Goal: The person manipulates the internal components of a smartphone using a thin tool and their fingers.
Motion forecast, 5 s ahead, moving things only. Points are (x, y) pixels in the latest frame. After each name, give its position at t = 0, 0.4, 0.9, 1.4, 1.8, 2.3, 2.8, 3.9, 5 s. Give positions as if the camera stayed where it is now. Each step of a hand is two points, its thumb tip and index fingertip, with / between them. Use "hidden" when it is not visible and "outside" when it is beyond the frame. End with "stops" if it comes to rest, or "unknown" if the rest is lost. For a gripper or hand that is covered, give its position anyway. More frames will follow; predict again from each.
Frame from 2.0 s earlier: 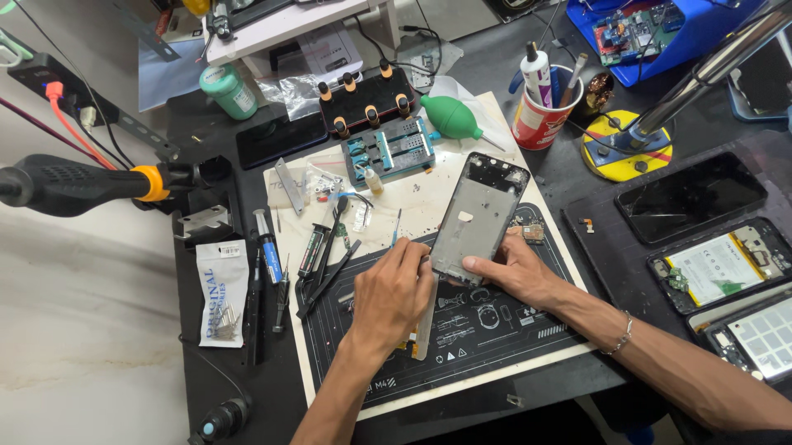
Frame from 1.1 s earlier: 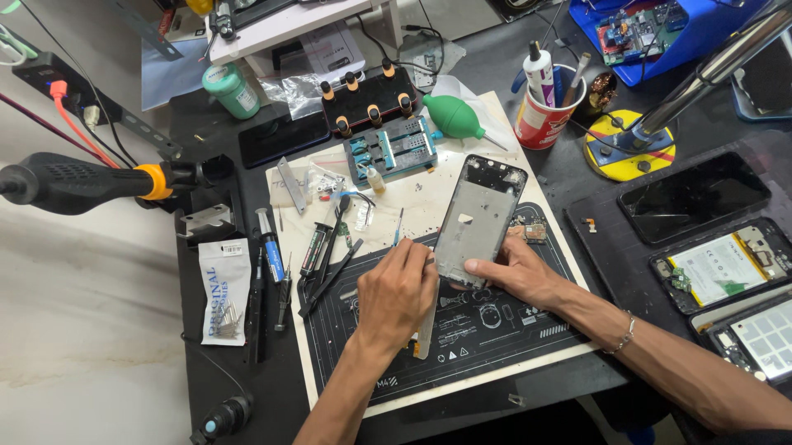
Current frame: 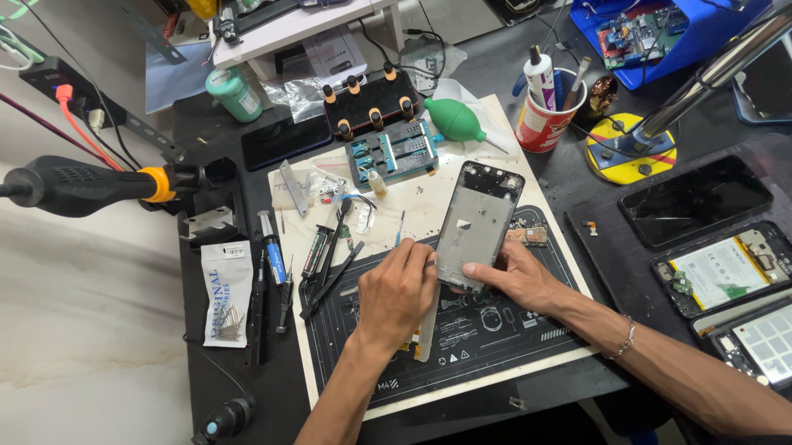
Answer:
smartphone frame with grey metal plate: (478, 225) (476, 225) (477, 225) (472, 230) (471, 231) (473, 231) (471, 233) (468, 237) (473, 243)
right hand: (468, 269)/(458, 258) (469, 272)/(459, 258) (470, 268)/(462, 254) (468, 275)/(460, 260) (467, 277)/(459, 259) (467, 276)/(458, 260) (466, 280)/(457, 263) (498, 232)/(449, 233) (499, 246)/(457, 231)

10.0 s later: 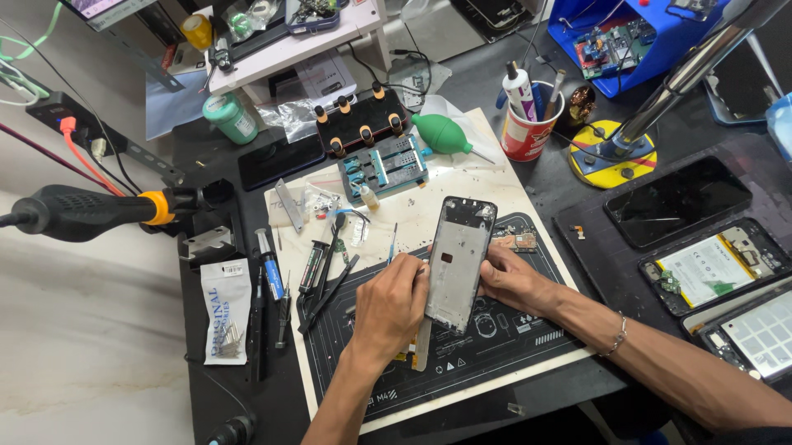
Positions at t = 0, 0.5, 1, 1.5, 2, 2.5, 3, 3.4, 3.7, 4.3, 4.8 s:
smartphone frame with grey metal plate: (459, 263) (459, 257) (460, 265) (458, 260) (458, 266) (460, 261) (459, 267) (458, 267) (459, 264) (476, 239) (470, 243)
thin metal hand tool: (351, 310) (350, 309) (353, 309) (349, 308) (351, 310) (351, 308) (351, 309) (347, 309) (337, 299) (338, 302) (339, 307)
left hand: (425, 271)/(419, 274) (427, 274)/(426, 271) (427, 270)/(419, 276) (426, 273)/(423, 273) (425, 269)/(418, 278) (426, 271)/(423, 273) (424, 268)/(417, 276) (420, 264)/(417, 275) (398, 260)/(404, 259) (414, 282)/(414, 275) (416, 275)/(417, 257)
right hand: (487, 264)/(448, 250) (490, 259)/(453, 253) (488, 271)/(450, 256) (488, 263)/(449, 251) (483, 272)/(447, 258) (486, 263)/(453, 254) (484, 272)/(452, 260) (486, 268)/(454, 256) (486, 264)/(451, 249) (505, 227)/(457, 224) (498, 233)/(448, 231)

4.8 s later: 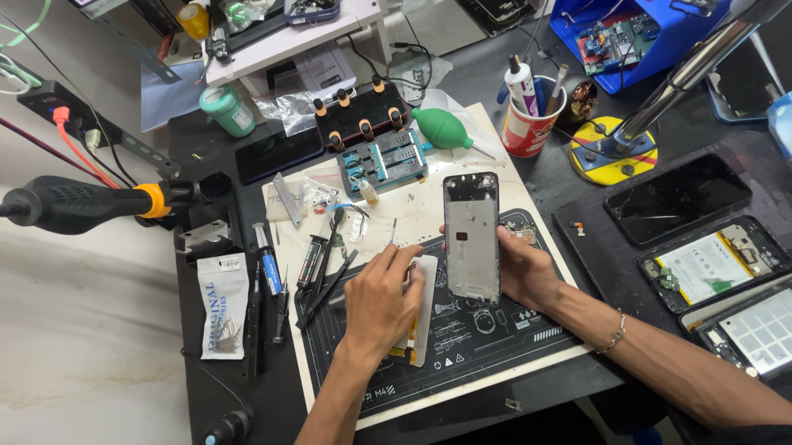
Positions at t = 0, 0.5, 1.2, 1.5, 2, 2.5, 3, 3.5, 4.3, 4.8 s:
smartphone frame with grey metal plate: (471, 236) (459, 258) (458, 263) (457, 266) (458, 266) (459, 263) (456, 265) (459, 258) stops
left hand: (416, 268)/(418, 250) (430, 269)/(429, 266) (424, 269)/(421, 271) (425, 267)/(420, 271) (423, 267)/(419, 274) (426, 264)/(423, 262) (424, 260)/(423, 261) (425, 262)/(425, 255) (430, 262)/(427, 261) (425, 264)/(424, 255)
right hand: (500, 226)/(449, 224) (482, 260)/(446, 241) (486, 267)/(453, 252) (485, 270)/(452, 253) (487, 271)/(455, 254) (487, 266)/(454, 247) (479, 269)/(450, 254) (486, 260)/(454, 243) stops

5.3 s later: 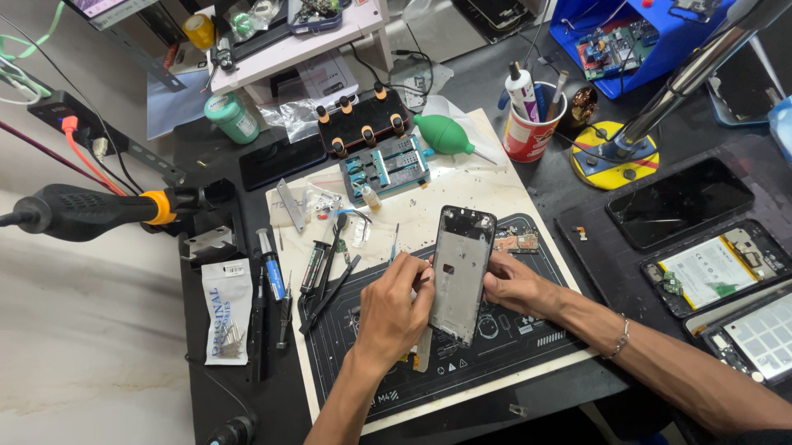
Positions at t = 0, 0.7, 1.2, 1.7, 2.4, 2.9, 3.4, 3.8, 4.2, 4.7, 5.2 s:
right hand: (489, 278)/(454, 260) (482, 271)/(453, 260) (483, 273)/(456, 267) (483, 274)/(462, 274) (481, 273)/(460, 277) (487, 265)/(460, 260) (480, 272)/(450, 250) (482, 268)/(450, 249) (480, 273)/(449, 252) stops

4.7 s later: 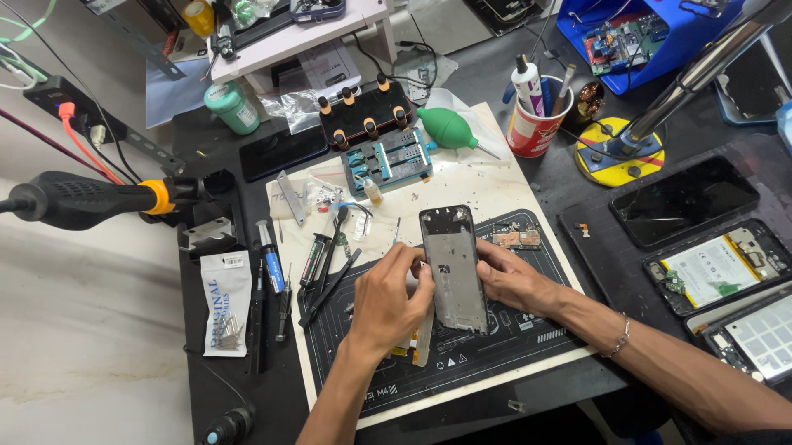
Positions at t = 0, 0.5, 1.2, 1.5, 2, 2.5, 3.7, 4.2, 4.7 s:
left hand: (427, 268)/(424, 263) (425, 265)/(422, 260) (426, 265)/(423, 260) (422, 261)/(421, 262) (424, 265)/(422, 258) (417, 249)/(417, 260) (422, 260)/(421, 252) (418, 259)/(417, 261) (422, 266)/(419, 259)

